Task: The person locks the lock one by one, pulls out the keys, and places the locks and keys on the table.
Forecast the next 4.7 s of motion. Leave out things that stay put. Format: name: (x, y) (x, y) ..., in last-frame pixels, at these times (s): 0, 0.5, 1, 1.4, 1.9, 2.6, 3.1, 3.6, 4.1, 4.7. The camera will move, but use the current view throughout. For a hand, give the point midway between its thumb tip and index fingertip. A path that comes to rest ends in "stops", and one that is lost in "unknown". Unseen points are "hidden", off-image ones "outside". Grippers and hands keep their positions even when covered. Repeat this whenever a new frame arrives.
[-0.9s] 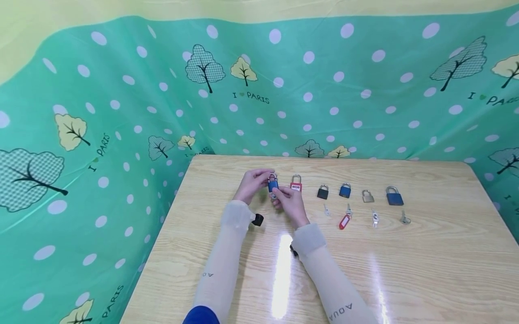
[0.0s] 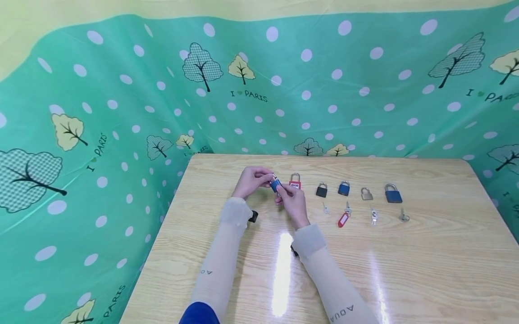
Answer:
small blue padlock: (275, 183) (276, 183) (280, 182) (278, 177) (276, 177) (273, 178) (273, 178) (268, 172) (263, 175) (263, 183)
key with green tag: hidden hidden hidden (277, 190) (277, 193) (277, 199) (274, 198) (274, 200) (271, 205) (269, 211)
left hand: (270, 176) (273, 176) (278, 175) (277, 172) (275, 171) (271, 171) (271, 172) (264, 166) (260, 169) (262, 176)
right hand: (274, 186) (276, 186) (277, 185) (275, 181) (275, 185) (273, 189) (274, 190) (273, 196) (267, 200) (266, 205)

